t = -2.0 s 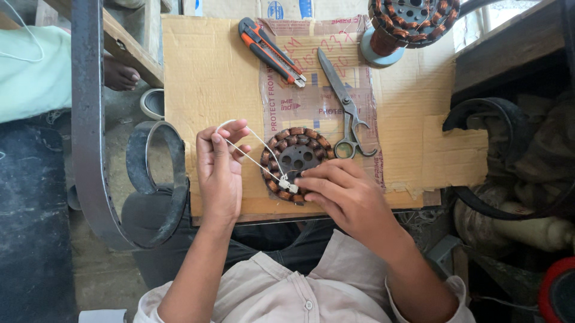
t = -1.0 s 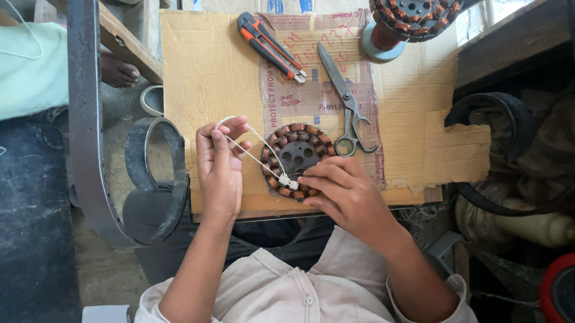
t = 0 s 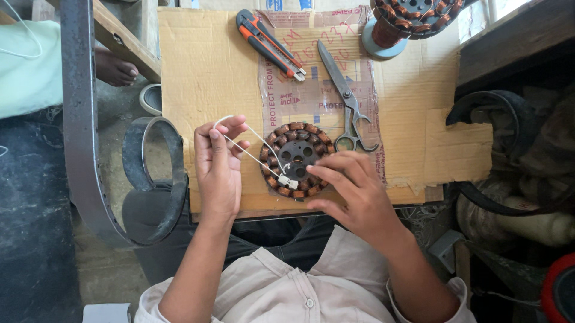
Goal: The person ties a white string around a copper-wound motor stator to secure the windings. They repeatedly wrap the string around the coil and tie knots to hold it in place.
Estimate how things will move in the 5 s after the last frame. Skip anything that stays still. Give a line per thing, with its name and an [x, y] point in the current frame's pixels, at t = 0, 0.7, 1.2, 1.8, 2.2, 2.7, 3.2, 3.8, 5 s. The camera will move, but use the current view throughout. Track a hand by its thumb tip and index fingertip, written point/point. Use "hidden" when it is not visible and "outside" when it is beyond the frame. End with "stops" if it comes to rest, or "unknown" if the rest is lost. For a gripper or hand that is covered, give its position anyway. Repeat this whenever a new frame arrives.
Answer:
white string: [252, 130] [252, 130] [314, 198] [303, 244] [302, 247] [293, 236] [304, 165] [299, 166] [285, 174]
left hand: [215, 131]/[223, 129] [215, 133]/[224, 131] [276, 181]/[281, 181] [289, 192]/[294, 180] [300, 203]/[295, 182] [293, 189]/[294, 184] [260, 141]/[264, 143] [255, 141]/[260, 146] [253, 138]/[258, 144]
right hand: [306, 208]/[310, 167] [304, 204]/[308, 190] [357, 217]/[354, 211] outside/[317, 308] outside [347, 309]/[341, 291] [366, 225]/[353, 211] [358, 212]/[361, 203] [339, 202]/[342, 186]

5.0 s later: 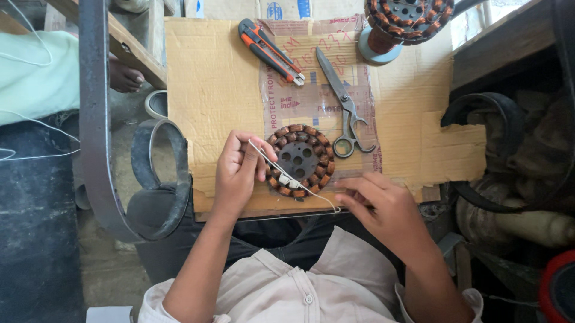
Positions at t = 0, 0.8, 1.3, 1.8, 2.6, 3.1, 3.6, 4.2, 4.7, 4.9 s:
white string: [286, 174] [292, 177] [299, 184] [294, 190] [266, 161] [266, 151] [268, 146] stops
left hand: [255, 139]/[259, 145] [255, 139]/[260, 145] [256, 139]/[260, 144] [258, 141]/[260, 143] [241, 133]/[246, 138] [233, 133]/[238, 139] stops
right hand: [338, 201]/[341, 186] [350, 233]/[352, 221] [355, 245]/[354, 236] [344, 257]/[349, 253] [351, 203]/[352, 198] [319, 171]/[320, 162] [315, 176]/[321, 169] [316, 177]/[320, 169] [314, 183]/[318, 174] [313, 173]/[317, 168]

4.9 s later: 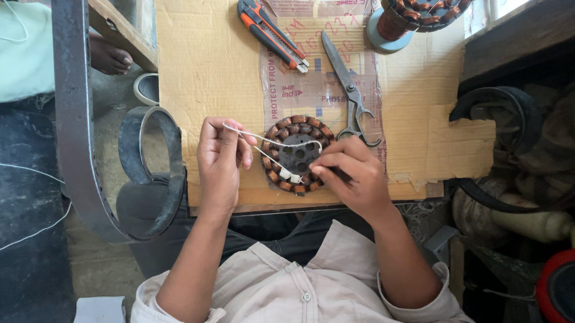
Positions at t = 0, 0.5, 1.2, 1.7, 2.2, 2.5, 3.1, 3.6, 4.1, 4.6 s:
white string: [263, 139] [261, 138] [263, 142] [260, 145] [259, 145] [260, 146] [311, 186] [308, 233] [304, 251] [302, 246]
left hand: [231, 125]/[237, 130] [231, 125]/[236, 129] [238, 130]/[242, 133] [237, 129]/[243, 133] [236, 128]/[242, 132] [237, 130]/[241, 134] [271, 171]/[269, 157] [295, 182]/[293, 174] [303, 185]/[299, 176] [301, 186]/[297, 177]
right hand: [313, 169]/[317, 163] [309, 177]/[325, 151] [301, 189]/[308, 181] [295, 196]/[313, 148] [299, 202]/[308, 166] [303, 195]/[312, 190] [342, 203]/[354, 186] [334, 316]/[345, 307] outside/[331, 317] outside/[343, 314]

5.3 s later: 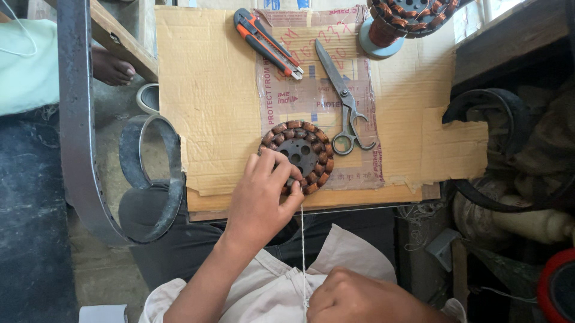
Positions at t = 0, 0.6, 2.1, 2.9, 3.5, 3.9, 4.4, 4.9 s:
white string: [304, 251] [328, 206] [278, 139] [271, 138] [275, 141] [278, 143] [280, 146] [280, 148]
left hand: [298, 187]/[294, 178] [295, 181]/[291, 179] [240, 146]/[247, 148] stops
right hand: outside/[341, 320] [356, 261]/[366, 253] [342, 164]/[342, 132] [316, 164]/[319, 140] [327, 161]/[325, 151] [327, 166]/[343, 140] [322, 170]/[339, 146] [322, 173]/[337, 149]

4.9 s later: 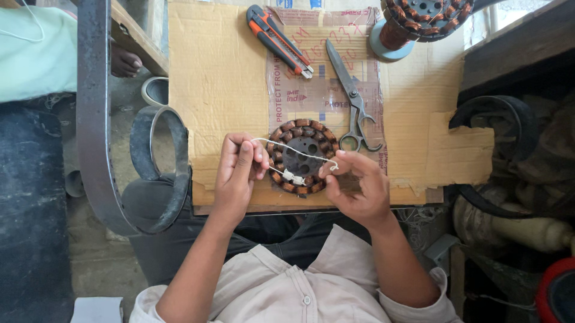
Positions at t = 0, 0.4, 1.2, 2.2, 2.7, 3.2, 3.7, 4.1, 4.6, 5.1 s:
white string: [286, 146] [281, 141] [278, 142] [279, 141] [278, 142] [281, 144] [293, 154] [312, 193] [304, 240] [309, 241]
left hand: [248, 145]/[254, 147] [247, 144]/[253, 146] [244, 145]/[251, 147] [245, 144]/[252, 146] [246, 145]/[252, 147] [245, 144]/[252, 146] [255, 148]/[260, 150] [287, 174]/[287, 166] [304, 188]/[303, 175] [301, 185]/[300, 176]
right hand: [326, 174]/[343, 149] [321, 164]/[332, 139] [308, 167]/[312, 160] [305, 196]/[314, 185] [313, 195]/[312, 185] [312, 197]/[314, 189] [342, 219]/[344, 213] [322, 217]/[334, 222] outside/[336, 317] outside/[347, 315]

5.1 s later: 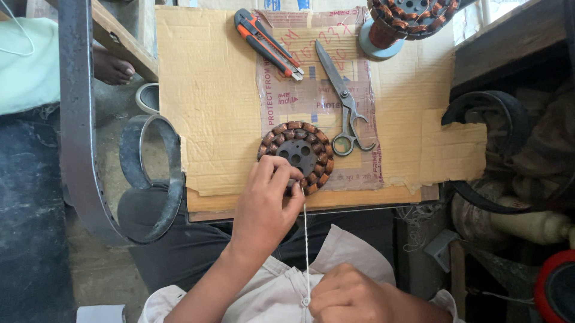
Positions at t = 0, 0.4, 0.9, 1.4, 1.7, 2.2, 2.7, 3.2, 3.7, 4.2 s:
white string: [306, 242] [306, 238] [318, 241] [316, 222] [333, 169] [343, 158] [321, 162] [298, 151] [301, 152] [311, 166]
left hand: [297, 186]/[295, 177] [298, 187]/[296, 178] [304, 202]/[304, 180] [299, 180]/[297, 177] [288, 169]/[288, 168] [291, 174]/[290, 176] [285, 170]/[286, 170] [266, 166]/[267, 165] [269, 168]/[270, 169] [272, 169]/[272, 169]
right hand: outside/[346, 315] outside/[345, 318] outside/[381, 316] [337, 253]/[341, 238] [388, 184]/[389, 166] [401, 148]/[405, 146] [367, 160]/[370, 154] [366, 164]/[372, 148] [337, 150]/[335, 132] [340, 163]/[340, 155]

